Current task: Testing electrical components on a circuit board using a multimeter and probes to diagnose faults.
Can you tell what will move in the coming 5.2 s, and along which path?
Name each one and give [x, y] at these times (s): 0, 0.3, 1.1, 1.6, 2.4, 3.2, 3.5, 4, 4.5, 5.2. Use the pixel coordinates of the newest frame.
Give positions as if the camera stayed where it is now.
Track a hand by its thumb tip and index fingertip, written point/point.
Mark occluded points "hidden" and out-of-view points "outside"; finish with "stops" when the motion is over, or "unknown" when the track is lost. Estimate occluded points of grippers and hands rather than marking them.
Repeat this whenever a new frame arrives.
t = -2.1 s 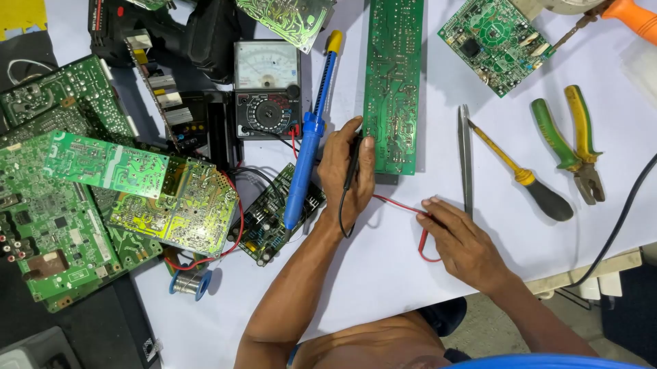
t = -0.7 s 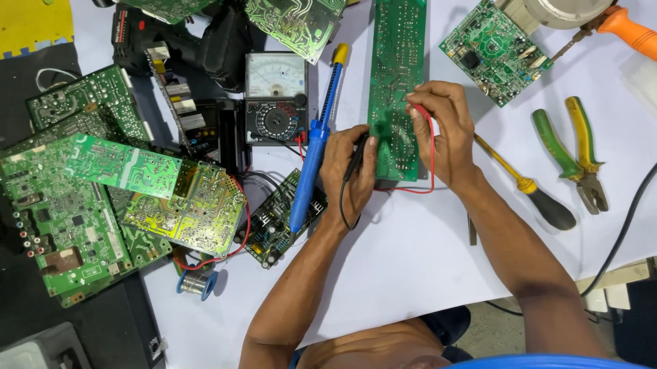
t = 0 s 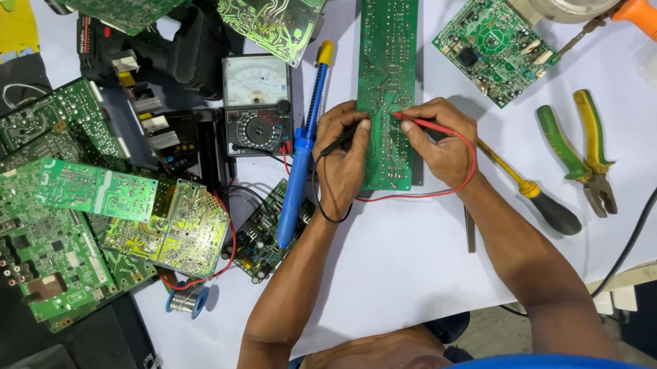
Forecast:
red multimeter probe: [426, 124] [424, 127] [419, 129] [413, 131] [415, 135] [420, 131] [420, 133] [423, 135] [428, 135] [429, 135]
left hand: [366, 123]/[366, 118] [371, 123]/[371, 116] [365, 124]/[362, 117] [367, 124]/[364, 118] [368, 125]/[371, 122] [374, 130]/[375, 126] [375, 129]/[375, 123] [375, 129]/[377, 124] [373, 130]/[376, 128] [377, 136]/[376, 137]
right hand: [404, 120]/[406, 113] [403, 122]/[403, 110] [397, 126]/[398, 114] [397, 127]/[394, 112] [398, 130]/[394, 119] [405, 124]/[401, 116] [404, 126]/[402, 117] [406, 129]/[403, 120] [408, 129]/[407, 124] [410, 132]/[406, 127]

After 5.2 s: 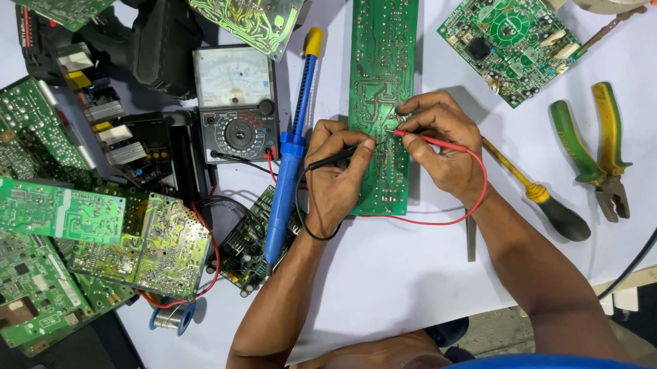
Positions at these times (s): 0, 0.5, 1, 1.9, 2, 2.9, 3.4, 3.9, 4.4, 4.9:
long green circuit board: [382, 106] [383, 105] [380, 104] [381, 104] [380, 102] [379, 98] [379, 98] [378, 99] [378, 98] [375, 94]
left hand: [370, 143]/[369, 143] [370, 144]/[370, 147] [369, 137]/[369, 137] [367, 141]/[366, 149] [367, 140]/[366, 146] [361, 136]/[364, 139] stops

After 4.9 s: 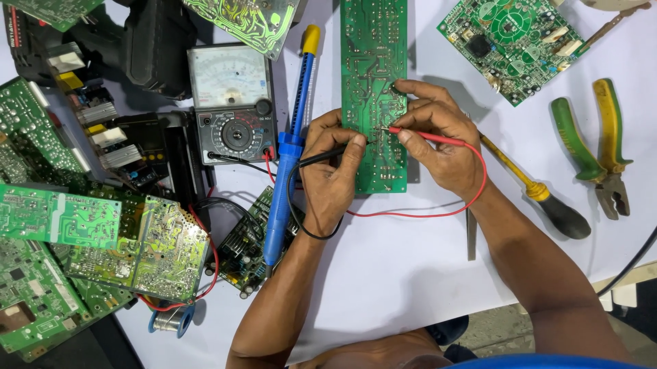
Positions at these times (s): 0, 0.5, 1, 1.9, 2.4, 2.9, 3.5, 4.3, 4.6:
red multimeter probe: [426, 136] [429, 139] [428, 141] [430, 139] [435, 141] [445, 142] [447, 149] [450, 145] [449, 143]
black multimeter probe: [325, 155] [328, 155] [328, 157] [328, 156] [329, 156] [338, 160] [340, 156] [343, 160] [344, 160]
left hand: [359, 138]/[361, 142] [362, 139]/[365, 144] [362, 140]/[364, 144] [359, 141]/[363, 147] [362, 142]/[364, 148] [377, 149]/[376, 151] [378, 146]/[378, 145] [382, 151]/[381, 150] [383, 150]/[381, 148]
right hand: [403, 134]/[399, 126] [401, 137]/[399, 129] [400, 138]/[397, 133] [402, 138]/[399, 133] [406, 138]/[401, 138] [413, 146]/[410, 147] [418, 157]/[413, 148] [421, 151]/[419, 149] [423, 150]/[420, 148]

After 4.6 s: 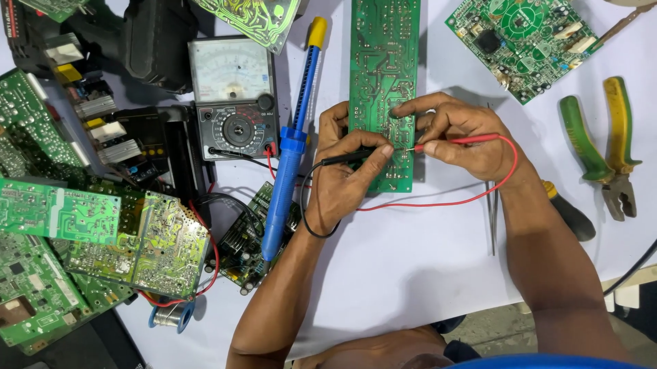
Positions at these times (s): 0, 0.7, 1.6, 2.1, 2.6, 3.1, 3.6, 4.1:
left hand: [387, 147]/[386, 145] [386, 145]/[387, 146] [388, 147]/[388, 146] [389, 148]/[389, 147] [387, 149]/[385, 151] [390, 150]/[389, 149] [388, 150]/[386, 149] [375, 139]/[378, 137]
right hand: [428, 148]/[425, 146] [430, 145]/[425, 144] [426, 148]/[424, 147] [424, 146]/[422, 145] [425, 150]/[422, 146] [428, 148]/[423, 147] [426, 150]/[425, 149] [412, 164]/[413, 150]

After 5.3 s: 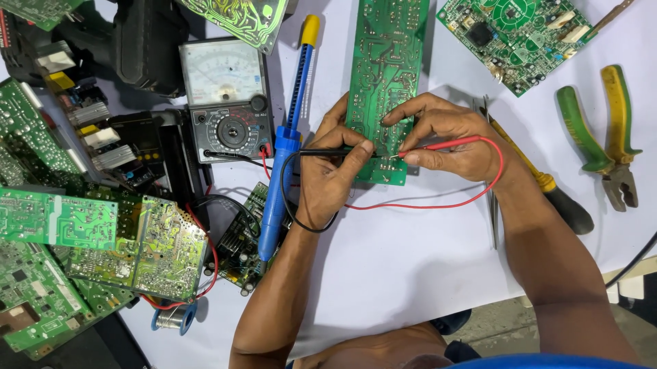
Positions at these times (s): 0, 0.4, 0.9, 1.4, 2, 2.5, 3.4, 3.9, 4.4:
long green circuit board: [386, 90] [388, 85] [392, 97] [390, 93] [387, 81] [384, 80] [380, 82] [382, 80] [385, 77]
red multimeter probe: [440, 146] [446, 143] [443, 139] [451, 121] [439, 135] [435, 140] [428, 145] [428, 139] [437, 135]
left hand: [369, 143]/[371, 150] [368, 140]/[371, 145] [363, 134]/[365, 138] [373, 134]/[369, 125] [370, 132]/[370, 126] [373, 135]/[370, 129] stops
right hand: [405, 161]/[404, 152] [412, 154]/[409, 144] [408, 150]/[409, 143] [418, 120]/[418, 112] [406, 137]/[405, 128] [398, 148]/[395, 139] [398, 155]/[392, 143] [397, 149]/[394, 136] [402, 146]/[401, 134]

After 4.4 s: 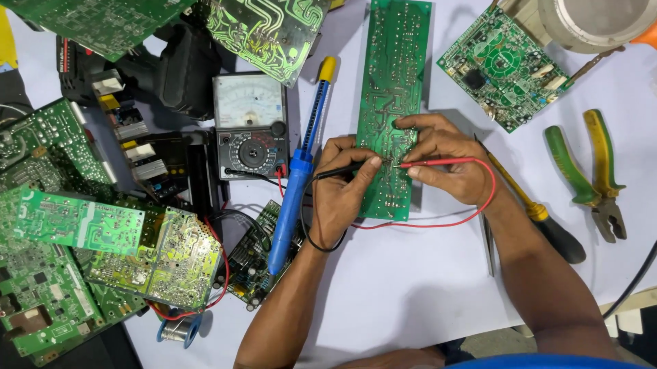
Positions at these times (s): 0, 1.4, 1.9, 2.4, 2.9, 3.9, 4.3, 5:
left hand: [378, 159]/[378, 157] [376, 158]/[376, 155] [375, 156]/[375, 152] [375, 157]/[374, 152] [386, 167]/[384, 161] [383, 164]/[383, 160] [383, 163]/[383, 161] [391, 168]/[390, 161]
right hand: [406, 171]/[405, 160] [403, 159]/[404, 152] [410, 151]/[408, 143] [414, 149]/[414, 144] [413, 157]/[414, 149] [416, 167]/[413, 159] stops

